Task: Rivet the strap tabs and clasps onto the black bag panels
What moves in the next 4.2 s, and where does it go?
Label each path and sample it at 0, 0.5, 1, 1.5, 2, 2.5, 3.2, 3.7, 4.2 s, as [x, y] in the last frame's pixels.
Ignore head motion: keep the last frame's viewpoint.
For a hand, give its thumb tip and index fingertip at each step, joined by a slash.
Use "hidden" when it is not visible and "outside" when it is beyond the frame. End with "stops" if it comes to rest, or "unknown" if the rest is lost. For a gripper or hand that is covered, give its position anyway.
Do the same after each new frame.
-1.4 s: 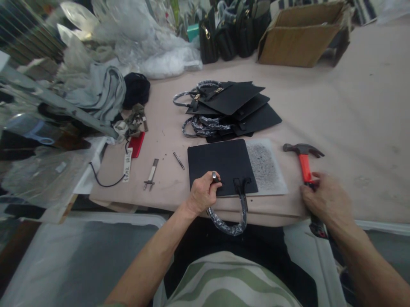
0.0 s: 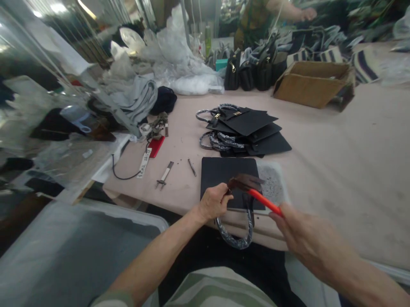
claw hammer with red and black handle: [266, 202] [318, 211] [319, 209] [319, 209] [319, 209] [319, 209] [319, 209] [319, 209] hidden
flat dark steel punch: [229, 191] [227, 189] [227, 193] [216, 187] [223, 188] [228, 188] [229, 187] [230, 189] [233, 189]
right hand: [280, 212]/[294, 223] [309, 205]/[312, 216] [248, 198]/[247, 189] [244, 197]/[242, 188] [244, 197]/[242, 188] [244, 197]/[242, 188] [244, 198]/[243, 189] [286, 197]/[287, 192] unknown

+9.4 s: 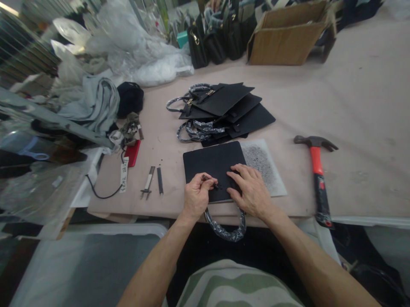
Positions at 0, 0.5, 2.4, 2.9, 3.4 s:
claw hammer with red and black handle: [318, 173] [318, 173] hidden [354, 183] [335, 184]
thin round metal hole punch: [210, 182] [212, 184] [216, 195] [213, 188] [210, 182]
left hand: [212, 177]/[213, 179] [216, 183]/[218, 184] [226, 191]/[234, 188] unknown

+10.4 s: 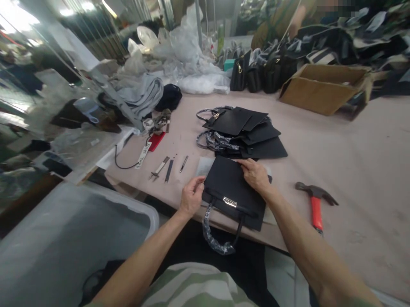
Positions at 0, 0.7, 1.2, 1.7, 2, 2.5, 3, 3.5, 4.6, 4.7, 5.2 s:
black bag panel with gold clasp: [235, 189] [230, 185] stops
two-pronged silver metal punch: [159, 169] [159, 169] [159, 169] [159, 169] [163, 167] [185, 168] [191, 174] [194, 178] stops
left hand: [203, 185]/[207, 179] [201, 202]/[205, 192] [200, 201]/[205, 192] [164, 167]/[161, 166] [160, 172]/[157, 172] [192, 172]/[192, 171] [199, 180]/[201, 178] [202, 183]/[204, 182] stops
right hand: [243, 165]/[237, 162] [229, 168]/[228, 161] [229, 195]/[237, 177] stops

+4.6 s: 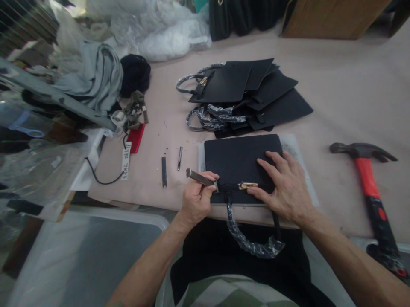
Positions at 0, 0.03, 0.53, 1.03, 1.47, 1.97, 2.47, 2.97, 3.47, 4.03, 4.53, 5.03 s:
black bag panel with gold clasp: [245, 169] [245, 169] [245, 169] [245, 169] [245, 169] [247, 176] [252, 182] [248, 183] [245, 184] [246, 188] [244, 184] [244, 190]
two-pronged silver metal punch: [202, 179] [203, 179] [200, 182] [207, 185] [207, 183] [203, 185] [196, 183] [192, 184] [192, 191] [193, 192] [189, 196] [194, 190]
left hand: [214, 184]/[215, 182] [214, 184]/[215, 182] [214, 187]/[216, 185] [217, 190]/[220, 188] [216, 191]/[219, 188] [214, 194]/[216, 193] [207, 187]/[208, 187] [203, 193]/[204, 191] [206, 207]/[208, 203] [204, 204]/[206, 200] [202, 211]/[206, 208] [206, 203]/[208, 200]

